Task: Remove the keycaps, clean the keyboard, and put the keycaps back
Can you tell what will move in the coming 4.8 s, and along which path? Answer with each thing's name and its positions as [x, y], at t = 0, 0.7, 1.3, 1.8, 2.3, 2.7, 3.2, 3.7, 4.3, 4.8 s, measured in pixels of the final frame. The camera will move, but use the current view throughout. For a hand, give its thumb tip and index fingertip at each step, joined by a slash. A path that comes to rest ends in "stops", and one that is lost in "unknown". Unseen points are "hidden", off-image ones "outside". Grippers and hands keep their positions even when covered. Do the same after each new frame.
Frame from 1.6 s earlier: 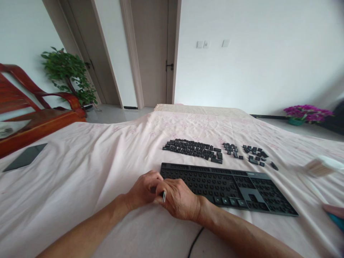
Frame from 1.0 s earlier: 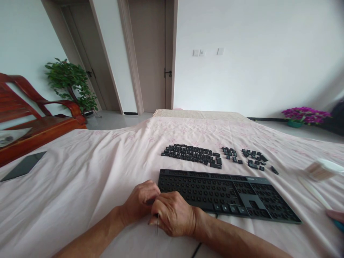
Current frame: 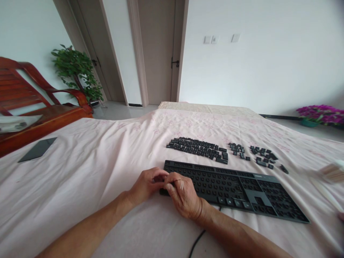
metal keycap prying tool: [182, 186] [207, 168] [206, 165] [207, 165] [205, 162] [195, 174] [184, 173] [182, 176] [197, 183] [197, 180]
small black keycap: [160, 178] [168, 148] stops
left hand: [169, 184]/[169, 178] [167, 148]/[167, 144] [169, 148]/[170, 145] [168, 151]/[173, 146] [169, 152]/[173, 149] [172, 176]/[175, 176] [174, 184]/[174, 185] [175, 198]/[173, 190] [179, 191]/[178, 188] [178, 180]/[178, 173]
right hand: [167, 186]/[167, 189] [190, 165]/[187, 168] [191, 163]/[188, 167] [191, 164]/[189, 167] [194, 164]/[189, 167] [186, 176]/[182, 182] [177, 179]/[175, 179] [173, 185]/[173, 188] [180, 187]/[178, 189] [185, 178]/[176, 180]

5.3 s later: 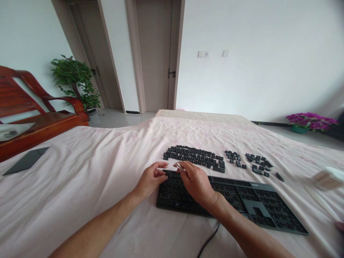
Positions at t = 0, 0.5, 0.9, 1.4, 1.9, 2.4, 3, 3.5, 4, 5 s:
metal keycap prying tool: [180, 167] [178, 157] [175, 155] [175, 150] [198, 189] [190, 193] [189, 195] [208, 188] [194, 180] [192, 201]
left hand: [169, 177]/[167, 165] [162, 167]/[163, 161] [161, 169]/[164, 166] [160, 169]/[164, 166] [174, 184]/[180, 185] [177, 202]/[177, 198] [182, 205]/[176, 206] [179, 205]/[181, 189] [179, 210]/[176, 197] [182, 209]/[174, 203]
right hand: [180, 170]/[175, 170] [177, 159]/[176, 161] [174, 157]/[174, 159] [175, 151]/[175, 157] [197, 173]/[194, 183] [178, 192]/[179, 203] [170, 198]/[171, 204] [186, 184]/[182, 198] [188, 177]/[182, 184] [168, 205]/[175, 208]

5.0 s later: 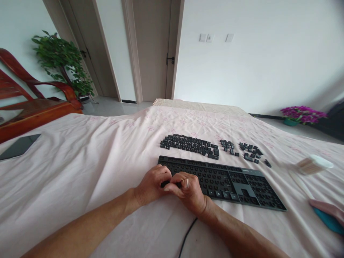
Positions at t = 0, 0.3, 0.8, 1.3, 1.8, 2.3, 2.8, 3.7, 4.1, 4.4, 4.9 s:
metal keycap prying tool: [188, 183] [198, 181] [205, 179] [174, 168] [174, 164] [180, 145] [177, 145] [205, 178] [204, 180] [204, 191] [208, 189]
small black keycap: hidden hidden hidden [171, 170] [170, 165] [174, 149] stops
left hand: [177, 190]/[171, 186] [179, 188]/[174, 186] [178, 188]/[175, 189] [174, 174]/[172, 167] [172, 168]/[170, 156] [160, 155]/[160, 146] [160, 155]/[160, 148] [185, 177]/[192, 177] [184, 179]/[190, 180] [191, 193]/[192, 190] [197, 193]/[194, 192]
right hand: [164, 187]/[171, 189] [173, 181]/[176, 187] [177, 178]/[179, 189] [178, 177]/[171, 177] [174, 166]/[173, 165] [178, 149]/[178, 150] [176, 148]/[176, 149] [202, 167]/[201, 178] [192, 178]/[194, 184] [185, 191]/[190, 192] [188, 191]/[192, 195]

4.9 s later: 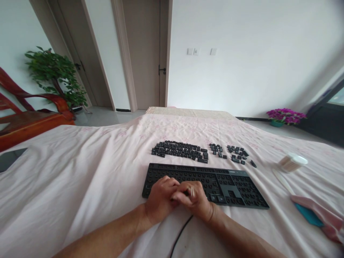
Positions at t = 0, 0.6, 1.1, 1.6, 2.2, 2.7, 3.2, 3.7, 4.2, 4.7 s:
metal keycap prying tool: [192, 191] [202, 187] [204, 192] [190, 177] [184, 154] [182, 156] [199, 156] hidden hidden hidden
black spacebar keycap: hidden hidden hidden [179, 173] [173, 157] stops
left hand: [184, 197]/[182, 196] [186, 193]/[180, 198] [185, 191]/[181, 193] [172, 180]/[174, 169] [155, 160]/[158, 154] [154, 161]/[157, 158] [156, 164]/[157, 165] [154, 164]/[155, 169] [157, 165]/[158, 169] [159, 165]/[160, 168]
right hand: [172, 195]/[178, 199] [180, 188]/[186, 198] [184, 187]/[187, 198] [186, 169]/[177, 164] [182, 157]/[182, 159] [180, 157]/[181, 159] [195, 157]/[197, 161] [188, 159]/[187, 159] [184, 159]/[184, 160] [184, 159]/[184, 159]

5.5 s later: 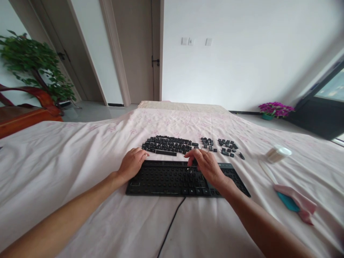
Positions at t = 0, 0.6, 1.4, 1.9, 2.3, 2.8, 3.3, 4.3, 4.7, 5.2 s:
metal keycap prying tool: [191, 171] [194, 177] [195, 181] [196, 179] [196, 178] [196, 179] [197, 179] [206, 184] [214, 179] [199, 156]
left hand: [147, 155]/[150, 158] [175, 179]/[180, 183] [176, 192]/[178, 177] [181, 206]/[180, 179] [181, 189]/[179, 177] [178, 187]/[179, 175] [179, 184]/[183, 180] [191, 189]/[187, 191] [186, 189]/[185, 188] [169, 164]/[173, 160]
right hand: [192, 148]/[185, 158] [182, 176]/[184, 182] [181, 181]/[185, 185] [182, 180]/[185, 182] [183, 179]/[185, 182] [183, 179]/[186, 184] [180, 184]/[185, 186] [184, 187]/[188, 192] [189, 178]/[188, 188] [198, 140]/[191, 145]

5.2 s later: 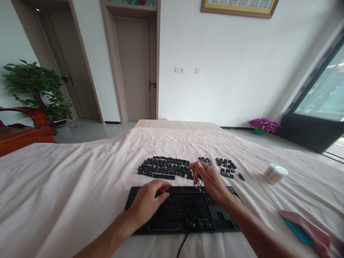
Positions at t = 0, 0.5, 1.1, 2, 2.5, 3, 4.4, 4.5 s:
metal keycap prying tool: [198, 182] [182, 162] [172, 150] [172, 148] hidden hidden hidden hidden
left hand: [167, 192]/[171, 187] [133, 160]/[133, 162] stops
right hand: [196, 164]/[189, 169] [167, 152]/[166, 152] [156, 156]/[155, 155] [156, 151]/[156, 152] [161, 156]/[160, 155] [161, 156]/[160, 155] [167, 158]/[167, 157] [167, 158]/[167, 157]

